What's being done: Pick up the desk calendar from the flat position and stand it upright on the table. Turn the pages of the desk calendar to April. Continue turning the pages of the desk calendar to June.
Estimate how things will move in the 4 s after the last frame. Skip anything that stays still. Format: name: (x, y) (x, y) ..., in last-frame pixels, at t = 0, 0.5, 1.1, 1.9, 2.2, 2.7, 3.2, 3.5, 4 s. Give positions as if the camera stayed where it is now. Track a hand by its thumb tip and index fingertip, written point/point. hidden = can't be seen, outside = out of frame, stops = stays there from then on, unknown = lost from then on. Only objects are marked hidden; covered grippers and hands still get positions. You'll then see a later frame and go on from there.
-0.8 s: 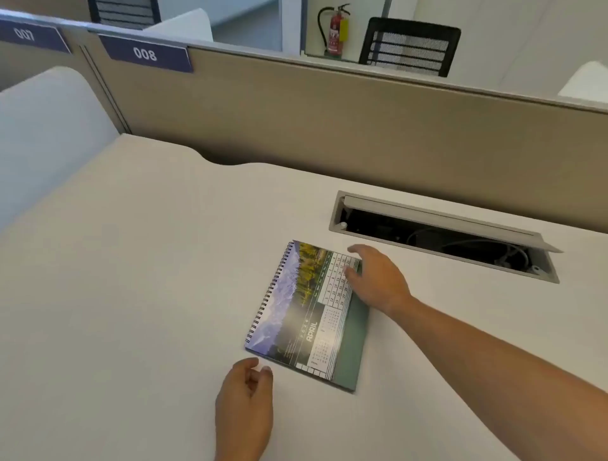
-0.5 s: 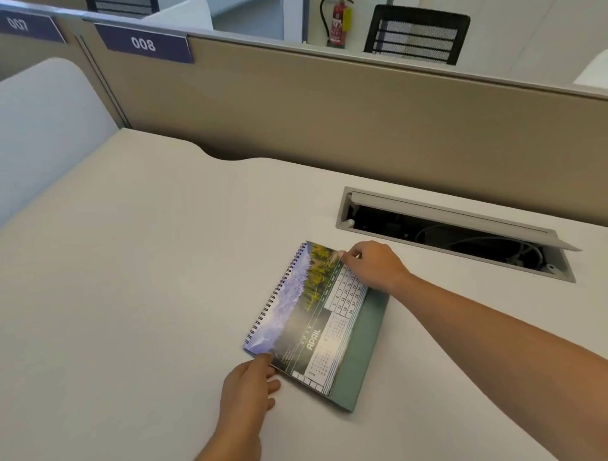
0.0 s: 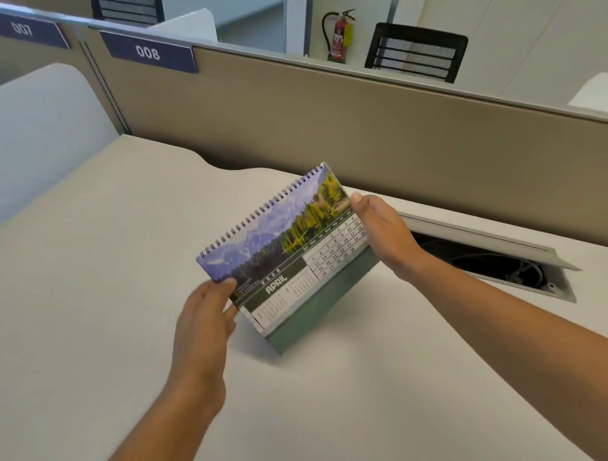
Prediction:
spiral-bound desk calendar: (290, 257) (277, 219) (283, 221) (276, 227) (282, 222) (281, 221) (292, 228) (281, 225) (277, 222)
left hand: (230, 282)/(234, 275) (223, 222)/(219, 213) (245, 250)/(219, 239) (184, 150)/(218, 149) (211, 166)/(197, 163) (240, 245)/(245, 231) (201, 205)/(250, 217) (166, 174)/(208, 181) (191, 200)/(214, 206)
right hand: (354, 192)/(343, 211) (346, 182)/(323, 189) (351, 201)/(334, 202) (388, 202)/(370, 213) (372, 176)/(343, 189) (364, 170)/(335, 185) (391, 150)/(341, 189) (386, 154)/(342, 188) (372, 158)/(335, 189)

